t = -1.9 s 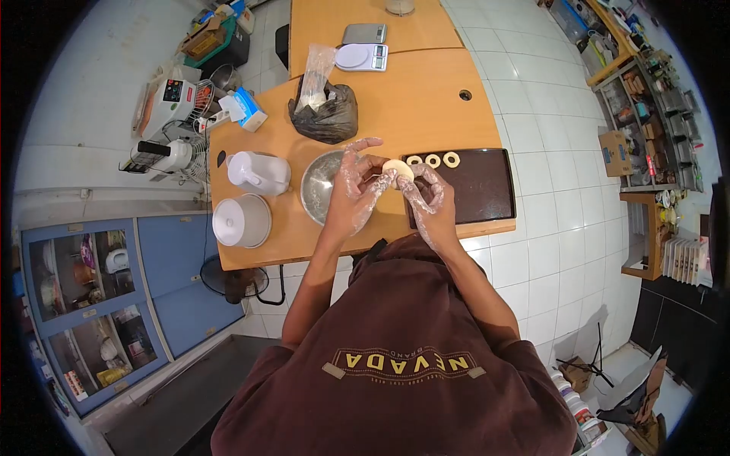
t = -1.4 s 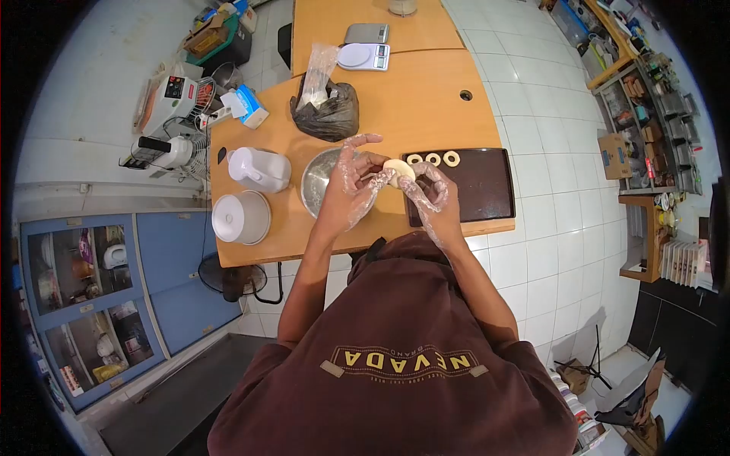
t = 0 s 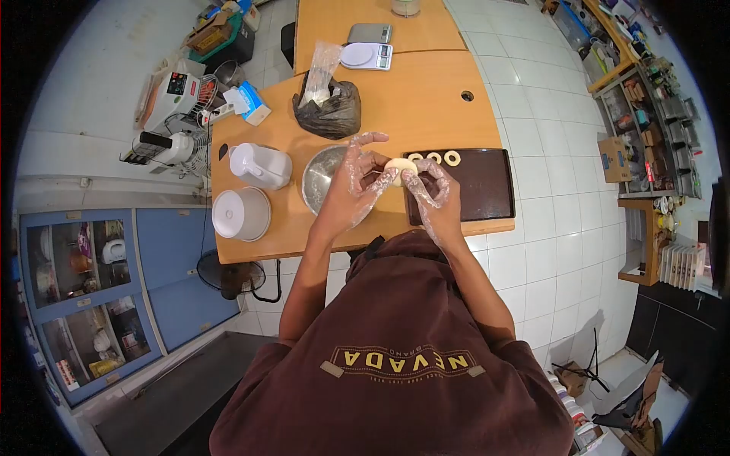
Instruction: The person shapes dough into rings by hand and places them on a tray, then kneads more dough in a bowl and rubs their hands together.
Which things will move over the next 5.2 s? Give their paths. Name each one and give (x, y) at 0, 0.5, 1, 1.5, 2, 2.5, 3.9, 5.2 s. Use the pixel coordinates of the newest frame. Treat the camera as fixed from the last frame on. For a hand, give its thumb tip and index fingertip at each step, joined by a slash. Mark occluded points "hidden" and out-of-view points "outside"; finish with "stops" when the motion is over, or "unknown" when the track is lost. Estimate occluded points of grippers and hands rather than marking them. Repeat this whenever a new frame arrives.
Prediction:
pale dough ring: (400, 170) (399, 166) (396, 169) (398, 169) (397, 172) (398, 176) (398, 184) (398, 183)
left hand: (394, 174)/(385, 140) (390, 172)/(385, 148) (392, 171)/(389, 143) (390, 168)/(381, 142) (392, 174)/(384, 148) (390, 177)/(381, 150) stops
right hand: (405, 175)/(404, 171) (403, 177)/(403, 168) (399, 180)/(398, 174) (398, 182)/(397, 175) (399, 182)/(398, 177) (400, 184)/(400, 181) (399, 191)/(397, 184) (401, 192)/(400, 184)

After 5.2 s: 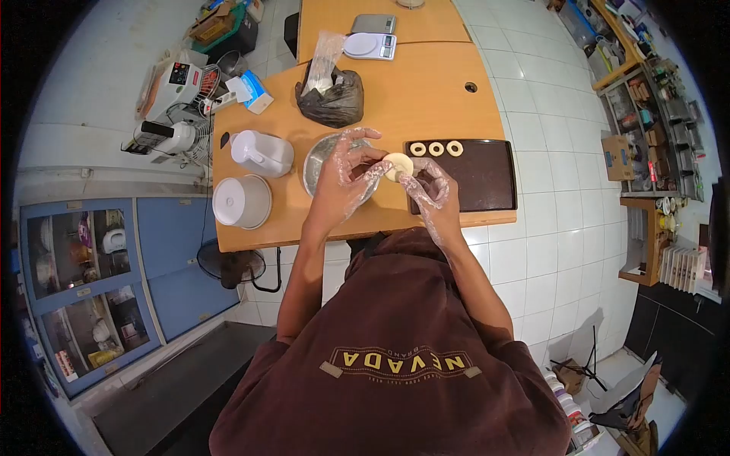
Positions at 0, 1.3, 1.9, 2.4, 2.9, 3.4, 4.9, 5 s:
pale dough ring: (398, 166) (393, 167) (393, 158) (396, 157) (401, 154) (400, 154) (390, 152) (392, 151)
left hand: (387, 168)/(377, 137) (388, 164)/(380, 136) (389, 161)/(380, 132) (392, 159)/(383, 130) (395, 158)/(387, 127) (393, 153)/(386, 127) (386, 154)/(378, 126) (385, 155)/(377, 127)
right hand: (401, 176)/(400, 168) (402, 169)/(402, 164) (401, 167)/(403, 158) (397, 168)/(398, 164) (403, 160)/(404, 155) stops

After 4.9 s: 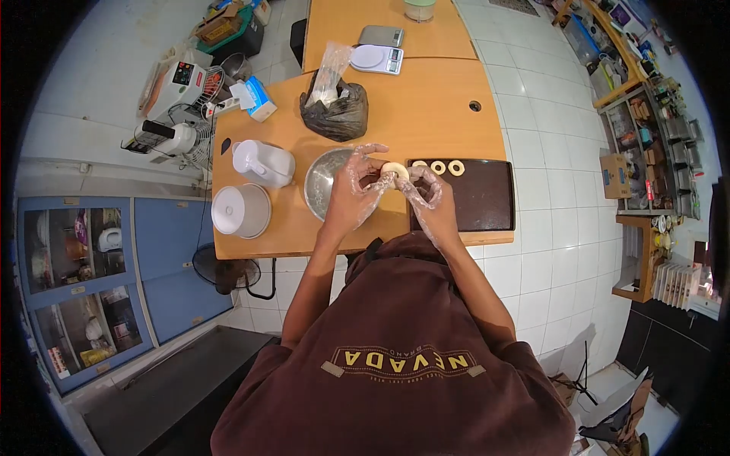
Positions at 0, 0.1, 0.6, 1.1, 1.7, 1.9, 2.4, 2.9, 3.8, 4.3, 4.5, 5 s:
pale dough ring: (395, 174) (397, 174) (399, 173) (406, 180) (457, 204) (451, 204) (382, 182) (311, 169) (320, 169) (327, 177) (322, 181) (322, 181)
left hand: (390, 177)/(384, 148) (390, 177)/(384, 149) (396, 179)/(392, 155) (398, 183)/(403, 169) (452, 212)/(447, 191) (445, 212)/(444, 195) (375, 189)/(373, 176) (306, 178)/(305, 164) (316, 174)/(312, 152) (322, 183)/(324, 166) (316, 188)/(317, 171) (315, 186)/(314, 168)
right hand: (401, 182)/(401, 177) (403, 180)/(405, 174) (404, 178)/(404, 172) (407, 186)/(408, 184) (464, 210)/(465, 203) (457, 210)/(460, 201) (389, 185)/(392, 178) (316, 176)/(324, 165) (329, 175)/(334, 166) (332, 187)/(339, 173) (331, 190)/(338, 178) (330, 193)/(338, 181)

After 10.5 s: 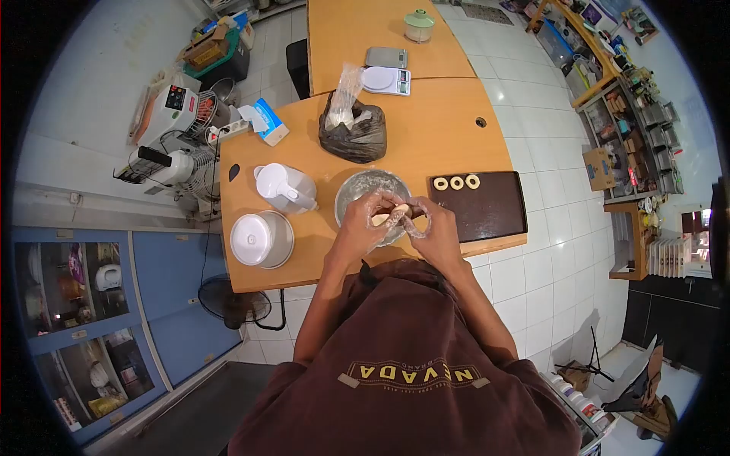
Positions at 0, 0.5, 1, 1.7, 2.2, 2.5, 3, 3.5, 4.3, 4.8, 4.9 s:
left hand: (402, 218)/(399, 202) (398, 215)/(398, 197) (392, 215)/(391, 198) (394, 217)/(396, 201) (397, 216)/(396, 199) (399, 216)/(398, 200) (399, 219)/(400, 198) (399, 219)/(399, 196) (391, 207)/(383, 178) (390, 213)/(389, 191) (389, 212)/(387, 191)
right hand: (407, 220)/(409, 204) (405, 218)/(408, 201) (403, 219)/(406, 205) (405, 219)/(408, 205) (407, 217)/(410, 202) (407, 217)/(410, 203) (409, 215)/(411, 202) (409, 210)/(413, 202) (399, 221)/(396, 217) stops

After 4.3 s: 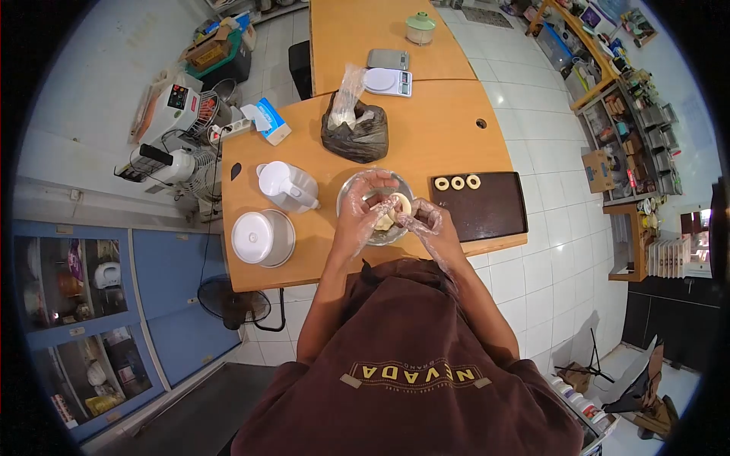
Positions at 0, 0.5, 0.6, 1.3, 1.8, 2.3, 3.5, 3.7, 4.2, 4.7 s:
pale dough ring: (399, 205) (403, 207) (402, 208) (401, 206) (398, 200) (404, 198) (404, 189) (407, 193) stops
left hand: (395, 202)/(387, 174) (394, 209)/(393, 187) (393, 208)/(391, 187) (392, 214)/(394, 196) (390, 204)/(393, 193) (396, 199)/(398, 190) (401, 186)/(400, 175) (403, 192)/(402, 179) (402, 197)/(400, 180) (404, 201)/(401, 178)
right hand: (402, 217)/(400, 213) (404, 212)/(403, 210) (403, 214)/(401, 211) (403, 209)/(403, 207) (401, 205)/(402, 202) (406, 201)/(405, 197) (406, 201)/(407, 195) stops

